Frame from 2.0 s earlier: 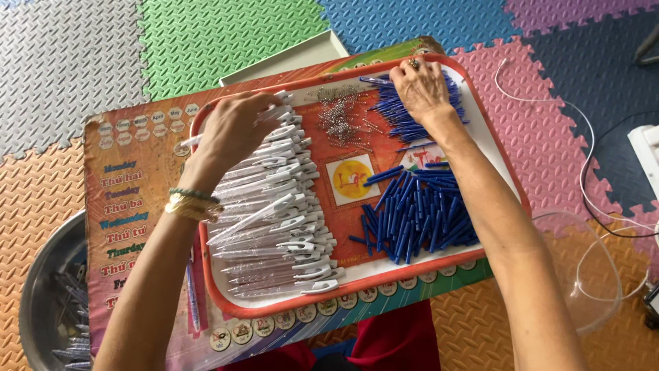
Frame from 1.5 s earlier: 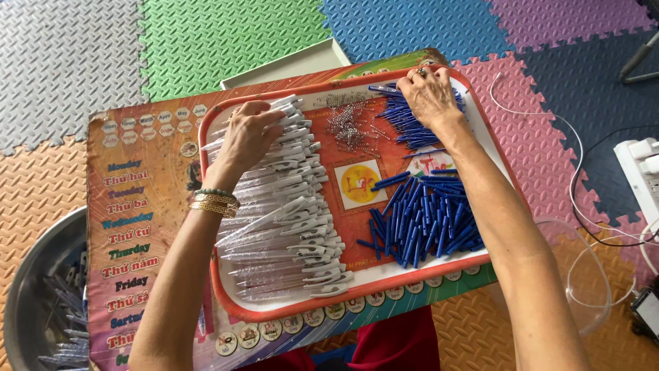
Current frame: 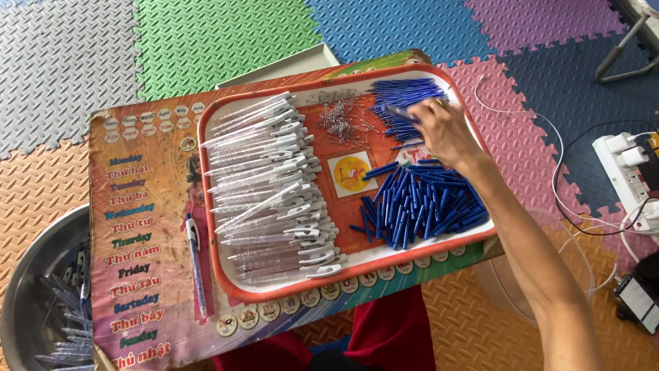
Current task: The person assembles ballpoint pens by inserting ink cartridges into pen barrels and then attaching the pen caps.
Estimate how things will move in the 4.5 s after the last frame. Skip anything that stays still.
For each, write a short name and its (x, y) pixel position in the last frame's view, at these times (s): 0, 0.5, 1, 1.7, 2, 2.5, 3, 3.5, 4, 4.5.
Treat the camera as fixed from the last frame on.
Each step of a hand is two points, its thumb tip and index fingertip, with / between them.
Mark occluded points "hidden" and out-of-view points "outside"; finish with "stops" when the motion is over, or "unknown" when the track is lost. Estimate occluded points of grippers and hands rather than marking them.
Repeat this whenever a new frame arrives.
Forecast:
clear pen with blue end: (404, 114) (423, 157) (426, 234) (416, 308) (422, 314) (438, 315) (431, 269) (420, 278) (419, 282) (430, 287)
clear pen barrel with white clip: (197, 265) (197, 265) (197, 265) (197, 263) (190, 260) (290, 305) (319, 287) (327, 285) (332, 281) (338, 288)
blue pen plunger: (188, 216) (188, 216) (188, 216) (195, 214) (188, 208) (295, 249) (321, 227) (331, 226) (335, 227) (347, 233)
right hand: (415, 124)/(410, 114) (441, 160)/(428, 153) (413, 242)/(406, 234) (400, 315)/(382, 316) (410, 318)/(387, 320) (428, 314)/(404, 309) (372, 274)/(385, 269) (352, 277)/(367, 274) (350, 280)/(365, 276) (357, 285)/(374, 284)

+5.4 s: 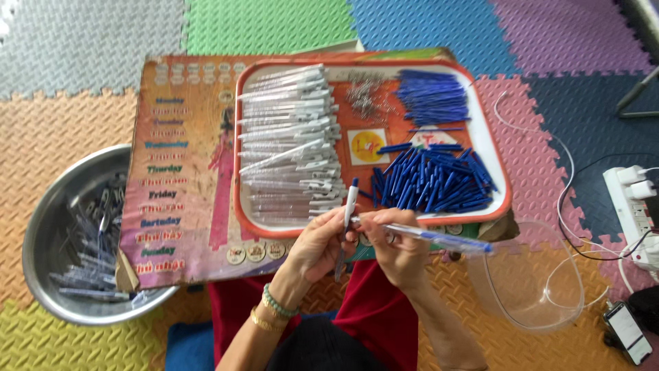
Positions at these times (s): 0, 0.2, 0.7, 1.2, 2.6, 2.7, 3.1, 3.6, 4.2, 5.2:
clear pen with blue end: (424, 235) (411, 253) (436, 263) (415, 208) (378, 210) (379, 211) (429, 178) (485, 115) (477, 139) (394, 221)
clear pen barrel with white clip: (346, 227) (345, 229) (335, 229) (350, 262) (346, 275) (347, 276) (344, 284) (342, 289) (339, 288) (354, 239)
blue pen plunger: (355, 182) (352, 181) (348, 182) hidden hidden hidden (388, 223) (438, 137) (449, 144) (449, 144)
left hand: (344, 214)/(358, 209) (342, 213)/(354, 206) (338, 216)/(349, 205) (359, 247)/(378, 235) (359, 254)/(376, 247) (359, 256)/(375, 250) (357, 256)/(374, 245) (356, 249)/(367, 242) (355, 250)/(365, 245) (362, 239)/(365, 227)
right hand: (359, 221)/(376, 224) (353, 226)/(367, 228) (384, 239)/(378, 235) (377, 227)/(364, 225) (367, 234)/(362, 239) (366, 232)/(363, 234) (399, 193)/(393, 209) (448, 131)/(449, 136) (461, 153)/(463, 159) (373, 217)/(351, 222)

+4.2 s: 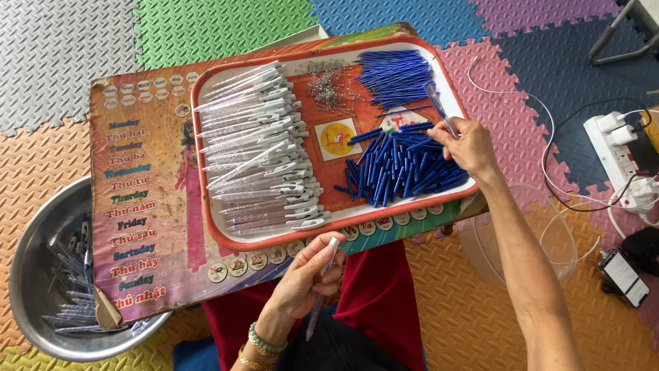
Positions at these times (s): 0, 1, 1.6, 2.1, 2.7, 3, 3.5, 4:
clear pen with blue end: (443, 113) (368, 212) (359, 216) (398, 180) (428, 159) (425, 168) (432, 148) (454, 81)
clear pen barrel with white clip: (321, 289) (330, 236) (316, 252) (304, 265) (309, 271) (314, 271) (315, 264) (320, 264)
blue ink cartridge: hidden hidden hidden (348, 217) (367, 203) (374, 205) (375, 195) (407, 108)
left hand: (332, 248)/(342, 241) (336, 236)/(339, 223) (319, 237)/(319, 231) (334, 243)/(340, 220) (331, 243)/(345, 229) (341, 237)/(350, 241) (344, 227)/(348, 232) (337, 237)/(338, 246)
right hand: (429, 130)/(432, 136) (346, 211)/(326, 220) (336, 224)/(324, 223) (363, 194)/(358, 195) (388, 172)/(385, 178) (386, 179)/(384, 185) (396, 161)/(394, 169) (433, 89)/(437, 93)

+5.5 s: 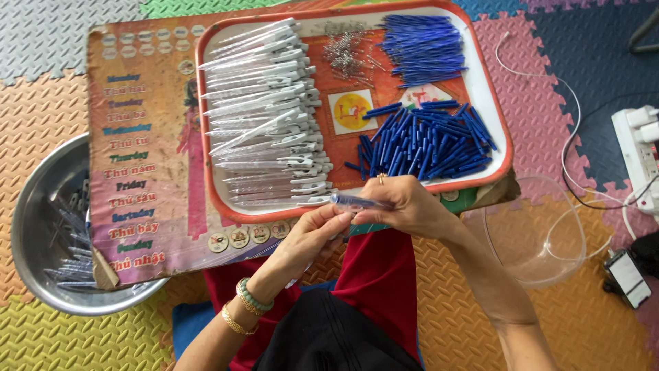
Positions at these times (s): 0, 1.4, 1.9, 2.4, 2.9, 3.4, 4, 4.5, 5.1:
clear pen with blue end: (362, 203) (421, 163) (371, 201) (390, 201) (400, 200) (396, 171) (385, 187) (383, 201) (381, 206)
bunch of clear pens: hidden hidden hidden hidden (93, 270) (104, 250) (109, 248) (92, 272) (55, 280)
left hand: (344, 214)/(351, 220) (302, 127)/(293, 92) (271, 123)/(251, 82) (102, 243)/(100, 243) (115, 257)/(81, 286) (137, 254)/(106, 270) (129, 263)/(120, 268) (98, 287)/(87, 295) (71, 296)/(70, 301)
right hand: (353, 218)/(360, 215) (418, 160)/(378, 154) (354, 196)/(348, 172) (381, 189)/(378, 170) (395, 196)/(391, 181) (402, 194)/(395, 177) (380, 191)/(377, 177) (374, 190)/(371, 175) (370, 191)/(366, 174)

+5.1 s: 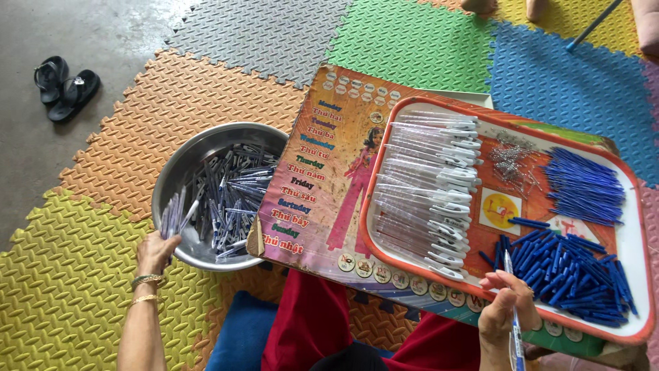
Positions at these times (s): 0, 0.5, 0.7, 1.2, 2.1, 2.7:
clear pen with blue end: (513, 311) (510, 312) (508, 311) (506, 309) (501, 310) (496, 307)
bunch of clear pens: (175, 218) (220, 161) (310, 167) (332, 191) (332, 191) (333, 200)
left hand: (178, 237)/(173, 240) (230, 187)/(234, 181) (308, 195)/(302, 197) (326, 193)/(320, 179) (311, 197)/(356, 195) (304, 204)/(320, 202)
right hand: (510, 293)/(501, 273) (507, 292)/(498, 273) (504, 290)/(493, 273) (495, 287)/(482, 269) (488, 287)/(479, 270) (483, 284)/(474, 269)

